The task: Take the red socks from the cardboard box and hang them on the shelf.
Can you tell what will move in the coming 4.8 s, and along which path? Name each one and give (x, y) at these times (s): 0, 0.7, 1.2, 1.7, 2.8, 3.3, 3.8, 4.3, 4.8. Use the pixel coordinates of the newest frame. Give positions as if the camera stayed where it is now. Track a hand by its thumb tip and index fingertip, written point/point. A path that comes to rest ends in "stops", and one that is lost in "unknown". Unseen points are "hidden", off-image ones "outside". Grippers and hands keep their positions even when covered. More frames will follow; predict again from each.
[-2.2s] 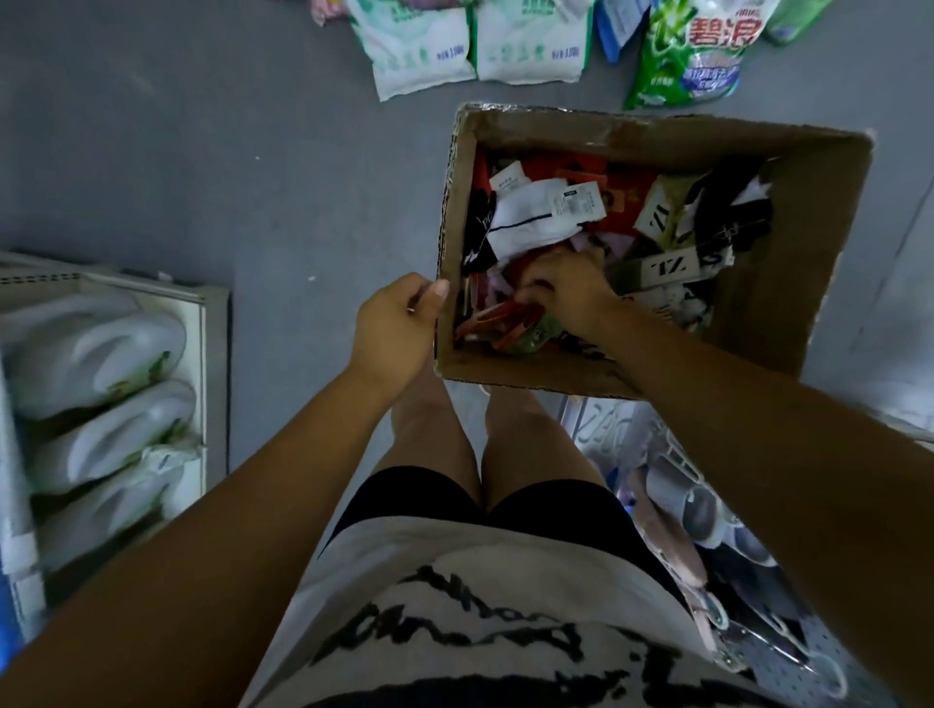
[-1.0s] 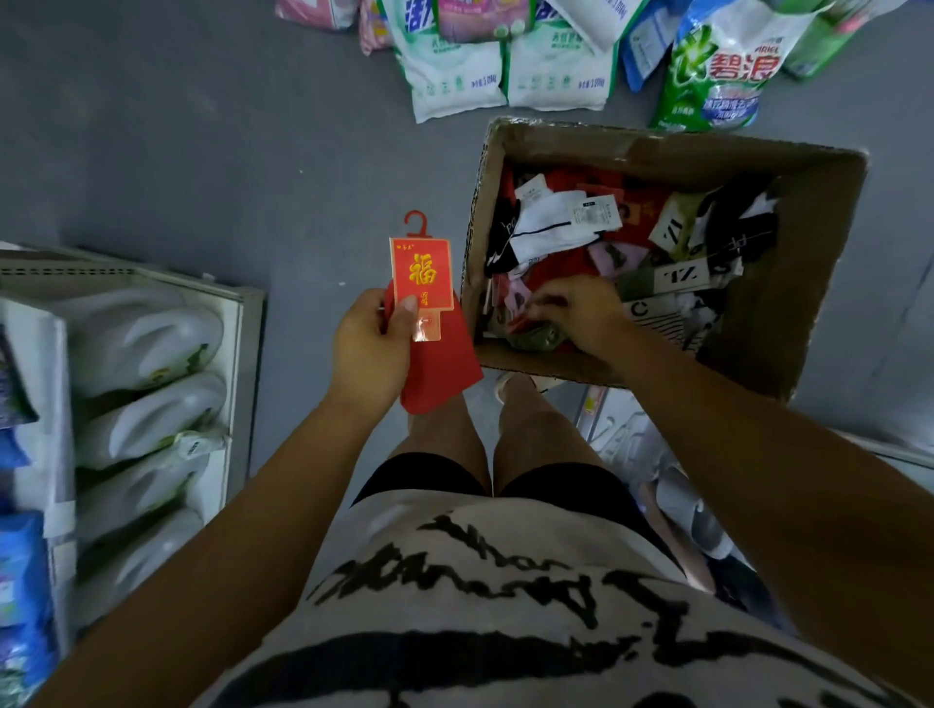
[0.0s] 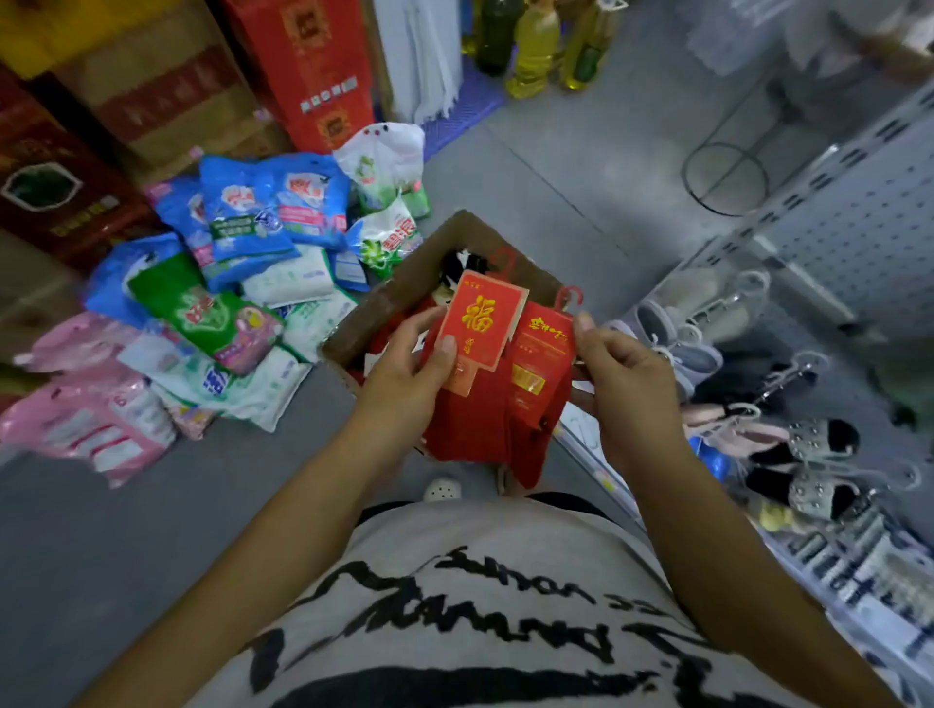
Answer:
red socks with gold-lettered tag: (470, 365) outside outside outside hidden hidden hidden hidden hidden
red socks with gold emblem and tag: (537, 387) outside outside outside hidden hidden hidden hidden hidden
left hand: (449, 335)/(451, 306) outside outside outside unknown
right hand: (580, 317)/(558, 344) outside outside outside unknown

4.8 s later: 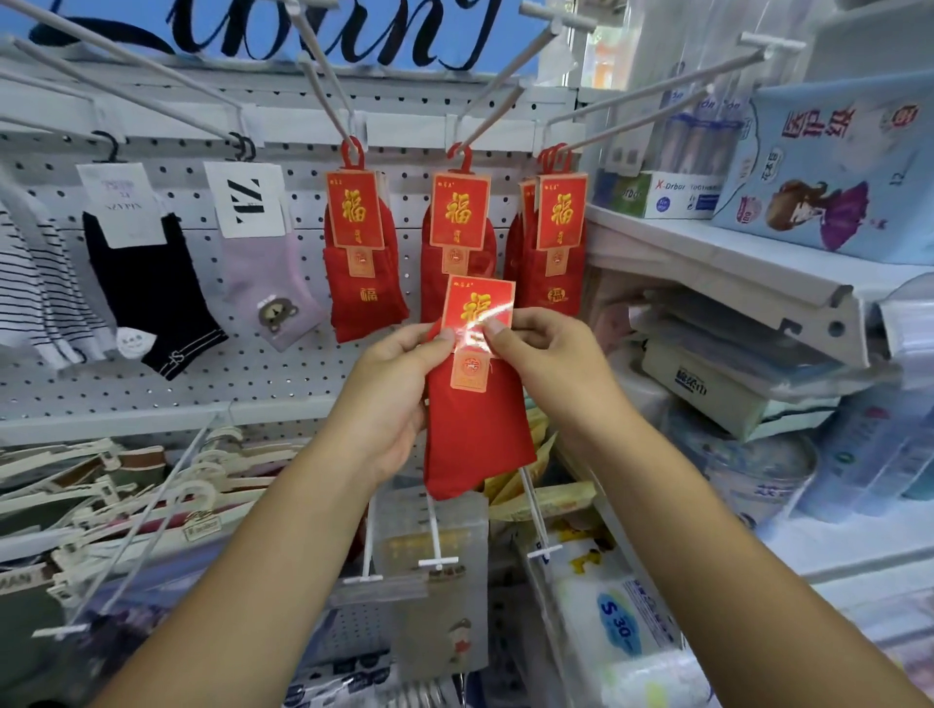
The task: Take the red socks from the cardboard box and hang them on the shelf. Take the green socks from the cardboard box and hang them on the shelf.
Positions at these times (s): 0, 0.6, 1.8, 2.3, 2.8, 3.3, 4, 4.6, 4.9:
red socks with gold-lettered tag: (474, 387) (472, 254) (466, 275) hidden hidden hidden hidden hidden hidden
left hand: (452, 333)/(465, 328) (381, 143)/(354, 97) (263, 479)/(241, 413) outside unknown
right hand: (491, 319)/(487, 324) (483, 205)/(483, 207) (349, 436)/(357, 374) outside unknown

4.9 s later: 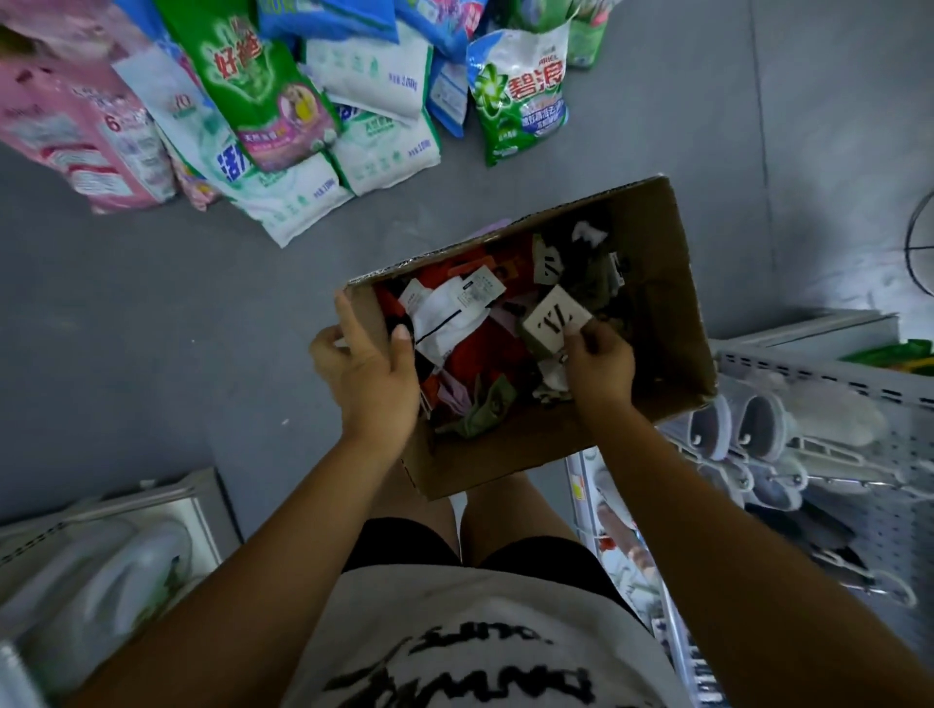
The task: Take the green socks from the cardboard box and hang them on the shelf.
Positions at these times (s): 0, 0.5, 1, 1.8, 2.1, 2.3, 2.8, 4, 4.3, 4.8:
green socks with ZL tag: (552, 330) (439, 366) (404, 444) (421, 430) (467, 441) (496, 436) outside outside hidden hidden
green socks with ZL tag: (487, 407) (487, 407) (473, 403) (535, 400) (541, 459) (557, 528) outside outside outside hidden
left hand: (399, 327)/(334, 296) (426, 353)/(420, 387) (374, 409)/(371, 448) (381, 387)/(397, 391) (484, 377)/(493, 361) (521, 439)/(533, 425) outside outside unknown
right hand: (572, 326)/(569, 323) (516, 350)/(511, 361) (479, 429)/(462, 378) (594, 371)/(552, 354) (595, 511)/(570, 453) (593, 594)/(572, 545) outside outside unknown

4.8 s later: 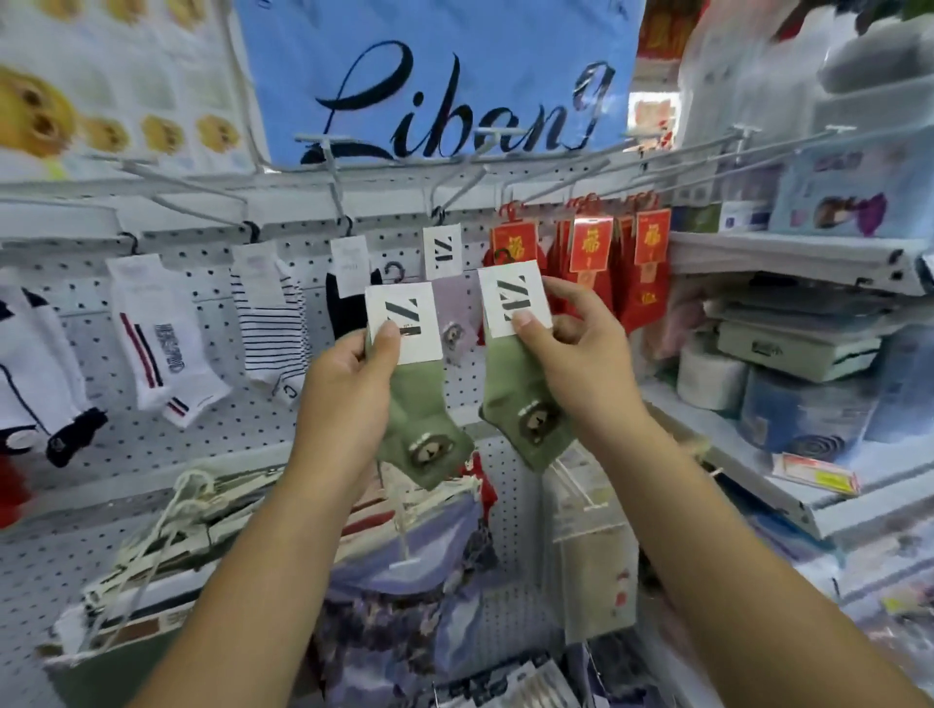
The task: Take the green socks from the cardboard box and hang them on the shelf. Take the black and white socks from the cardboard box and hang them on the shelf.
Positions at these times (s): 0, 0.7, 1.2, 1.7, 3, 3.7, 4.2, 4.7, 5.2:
green socks with ZL tag: (416, 385) (426, 350) (464, 338) (486, 287) (502, 288) hidden hidden hidden hidden
green socks with ZL tag: (521, 365) (461, 295) (470, 247) (470, 247) hidden hidden hidden hidden hidden
left hand: (389, 317)/(414, 340) (394, 297)/(417, 318) (437, 289)/(459, 293) (375, 222)/(318, 195) (398, 456)/(350, 405) outside unknown
right hand: (518, 313)/(536, 282) (450, 262)/(462, 241) (479, 273)/(468, 290) (491, 239)/(497, 236) (468, 385)/(453, 354) outside outside outside outside

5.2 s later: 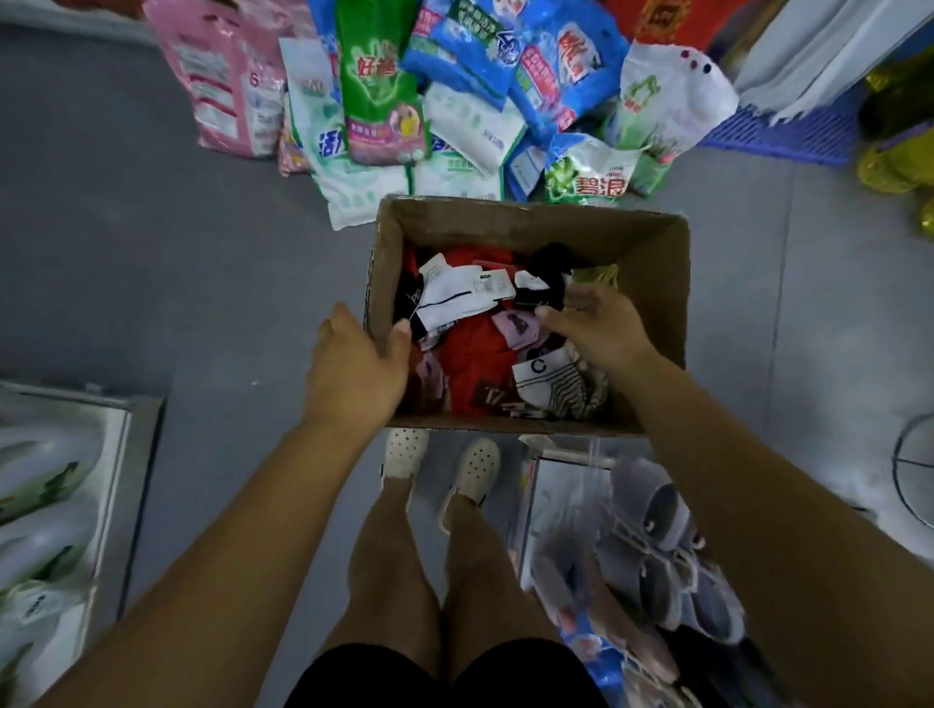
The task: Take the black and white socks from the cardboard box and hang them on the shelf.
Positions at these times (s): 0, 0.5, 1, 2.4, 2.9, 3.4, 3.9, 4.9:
black socks with white heel: (540, 282) (528, 300) (465, 352) (421, 285) (509, 499) outside outside hidden
white socks with black stripe: (457, 296) (457, 296) (457, 296) (583, 305) (556, 571) outside outside hidden
left hand: (401, 319)/(337, 301) (402, 311)/(379, 321) (434, 318)/(443, 340) (370, 282)/(376, 288) (520, 452)/(519, 432) outside outside unknown
right hand: (539, 312)/(563, 296) (528, 282)/(540, 277) (464, 322)/(457, 336) (624, 310)/(606, 301) (611, 570)/(600, 518) outside outside unknown

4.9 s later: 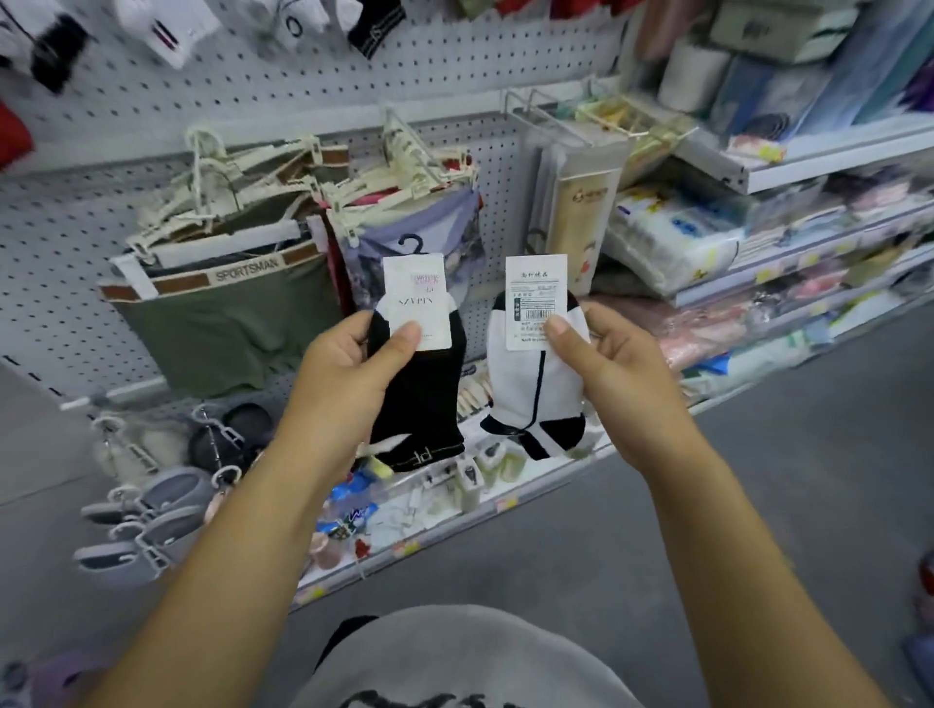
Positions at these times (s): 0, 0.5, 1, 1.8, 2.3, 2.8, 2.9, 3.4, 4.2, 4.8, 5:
black socks with white heel: (417, 365) (461, 450) (383, 359) (11, 76) outside outside outside outside outside outside outside
white socks with black stripe: (536, 362) (505, 424) (469, 348) (125, 17) outside outside stops
left hand: (413, 326)/(423, 308) (463, 364)/(484, 374) (362, 277)/(386, 269) outside outside outside outside outside outside outside outside
right hand: (552, 319)/(536, 315) (530, 359)/(496, 363) (471, 290)/(478, 288) outside outside outside outside outside outside outside outside

